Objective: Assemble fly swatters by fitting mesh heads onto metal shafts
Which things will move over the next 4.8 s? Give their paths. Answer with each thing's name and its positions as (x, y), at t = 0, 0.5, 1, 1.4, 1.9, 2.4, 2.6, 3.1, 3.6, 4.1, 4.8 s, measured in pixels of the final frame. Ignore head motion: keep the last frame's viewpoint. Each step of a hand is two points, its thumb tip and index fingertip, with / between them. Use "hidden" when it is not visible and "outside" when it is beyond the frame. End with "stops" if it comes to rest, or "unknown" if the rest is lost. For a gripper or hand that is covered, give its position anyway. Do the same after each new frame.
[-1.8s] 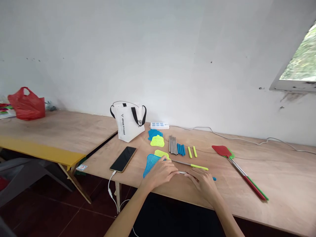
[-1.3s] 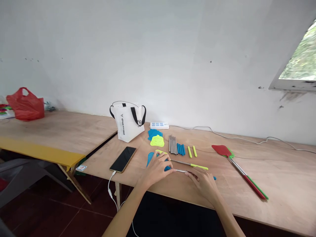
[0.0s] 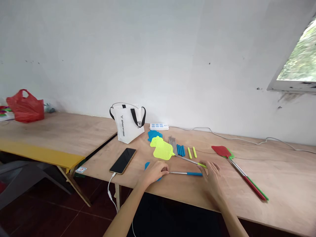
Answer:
yellow fly swatter: (184, 158) (184, 157) (181, 166) (183, 170) (193, 165) (186, 169) (182, 172) (182, 172) (192, 169) (192, 166) (194, 165)
left hand: (168, 171)/(167, 173) (175, 163)/(177, 163) (174, 164)/(173, 168) (179, 169)/(177, 172) (166, 162)/(164, 166) (173, 167)/(171, 171) (180, 173)/(176, 176) (181, 174)/(175, 176) (166, 163)/(161, 167) (163, 161)/(162, 167) (165, 160)/(164, 165)
right hand: (201, 166)/(199, 166) (203, 165)/(200, 164) (196, 170)/(193, 169) (191, 172)/(190, 174) (219, 170)/(217, 169) (206, 173)/(204, 176) (188, 174)/(188, 177) (188, 175)/(190, 179) (222, 173)/(218, 174) (223, 171)/(220, 171) (221, 169)/(218, 168)

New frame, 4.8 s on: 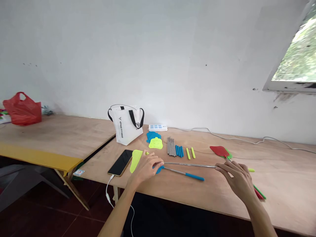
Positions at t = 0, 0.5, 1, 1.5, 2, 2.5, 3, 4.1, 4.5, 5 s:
blue fly swatter: (176, 172) (176, 172) (176, 172) (176, 172) (176, 172) (176, 172) (176, 172) (176, 172) (175, 171) (174, 163)
yellow fly swatter: (192, 165) (189, 167) (180, 172) (177, 172) (178, 171) (187, 168) (188, 168) (179, 169) (177, 174) (175, 170)
left hand: (163, 162)/(162, 166) (170, 165)/(169, 171) (178, 170)/(177, 175) (178, 174)/(175, 174) (174, 171)/(170, 175) (166, 165)/(162, 170) (162, 163)/(159, 170) (174, 168)/(173, 171) (168, 173)/(170, 175) (166, 167)/(170, 169)
right hand: (218, 169)/(216, 168) (210, 170)/(207, 170) (188, 172)/(186, 174) (185, 173)/(182, 174) (185, 174)/(184, 175) (212, 169)/(208, 169) (214, 173)/(213, 176) (193, 172)/(190, 173) (192, 177)/(193, 180) (190, 173)/(189, 172)

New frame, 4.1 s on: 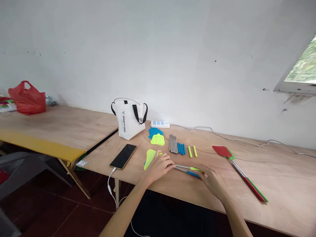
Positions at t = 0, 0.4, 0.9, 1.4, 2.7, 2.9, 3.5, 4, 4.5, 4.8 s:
blue fly swatter: (179, 169) (177, 168) (176, 161) (176, 161) (176, 161) (176, 161) (177, 165) (177, 164) (222, 156) (230, 164)
yellow fly swatter: (180, 167) (178, 171) (177, 167) (176, 166) (176, 166) (176, 166) (177, 166) (177, 166) (220, 154) (229, 164)
left hand: (176, 165)/(174, 168) (169, 169)/(171, 171) (168, 164)/(171, 166) (168, 164)/(174, 165) (168, 163)/(167, 156) (168, 163)/(168, 156) (170, 163)/(168, 164) (172, 165)/(169, 164) (165, 155)/(166, 150) (166, 161)/(167, 157)
right hand: (194, 170)/(192, 171) (193, 175)/(194, 178) (191, 171)/(190, 170) (191, 171)/(188, 169) (192, 171)/(190, 164) (192, 171)/(190, 164) (191, 171)/(189, 168) (191, 172)/(189, 171) (228, 167)/(227, 162) (237, 175)/(237, 171)

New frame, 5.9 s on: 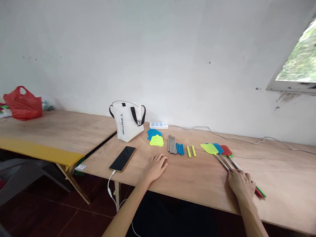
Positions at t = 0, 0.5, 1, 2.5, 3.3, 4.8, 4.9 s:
blue fly swatter: (227, 163) (231, 164) (229, 164) (234, 164) (232, 164) (235, 168) (235, 168)
yellow fly swatter: (223, 163) (226, 164) (227, 164) (227, 165) (228, 164) (231, 167) (231, 167)
right hand: (231, 171)/(229, 171) (234, 173)/(233, 171) (235, 173)/(232, 168) (233, 171)/(233, 170) (235, 172)/(231, 170) (198, 175)/(194, 167) (197, 174)/(194, 166)

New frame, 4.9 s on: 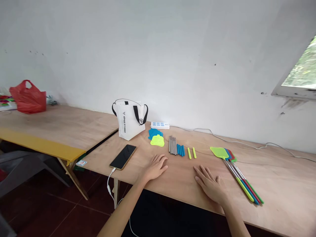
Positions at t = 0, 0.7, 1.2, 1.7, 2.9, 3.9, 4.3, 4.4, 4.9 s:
yellow mesh swatter heads: (157, 141) (159, 140) (157, 143) (148, 163) (148, 156) stops
metal shaft: hidden hidden hidden hidden (168, 150) (177, 167) (175, 171) (171, 169) (169, 170)
metal shaft: hidden hidden hidden hidden (171, 150) (180, 167) (178, 170) (174, 168) (172, 168)
yellow handle grip: (189, 153) (189, 153) (189, 153) (189, 153) (196, 164) stops
yellow handle grip: (195, 153) (195, 153) (195, 153) (195, 153) (198, 163) stops
left hand: (166, 166)/(168, 160) (166, 145)/(163, 140) (162, 149)/(160, 140) (146, 171)/(155, 160) (167, 165)/(172, 156) (170, 173)/(181, 169) (173, 171)/(180, 172) (174, 170)/(178, 169) (175, 170)/(174, 169)
right hand: (197, 177)/(194, 168) (195, 176)/(192, 168) (195, 176)/(193, 167) (192, 172)/(192, 164) (198, 173)/(195, 161) stops

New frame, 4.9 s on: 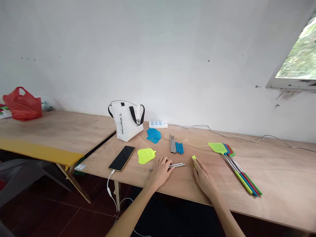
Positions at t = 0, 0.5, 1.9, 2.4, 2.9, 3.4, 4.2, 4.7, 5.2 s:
yellow handle grip: (193, 160) (193, 161) (189, 170) (191, 169) (192, 169) (186, 174) (185, 171) stops
yellow handle grip: (195, 159) (196, 160) (194, 163) (194, 163) (194, 163) (194, 163) (191, 168) (189, 168) (190, 171)
left hand: (174, 168)/(172, 167) (176, 169)/(172, 168) (174, 167)/(174, 168) (174, 167)/(174, 168) (174, 168)/(175, 168) (178, 173)/(178, 174) (173, 164)/(173, 165) (175, 166)/(170, 168) (177, 168)/(171, 170)
right hand: (195, 169)/(192, 158) (195, 169)/(190, 160) (192, 171)/(184, 169) (196, 171)/(187, 166) (197, 171)/(188, 167) (189, 174)/(181, 173) (192, 168)/(189, 165) (190, 171)/(189, 169) (191, 171)/(189, 171)

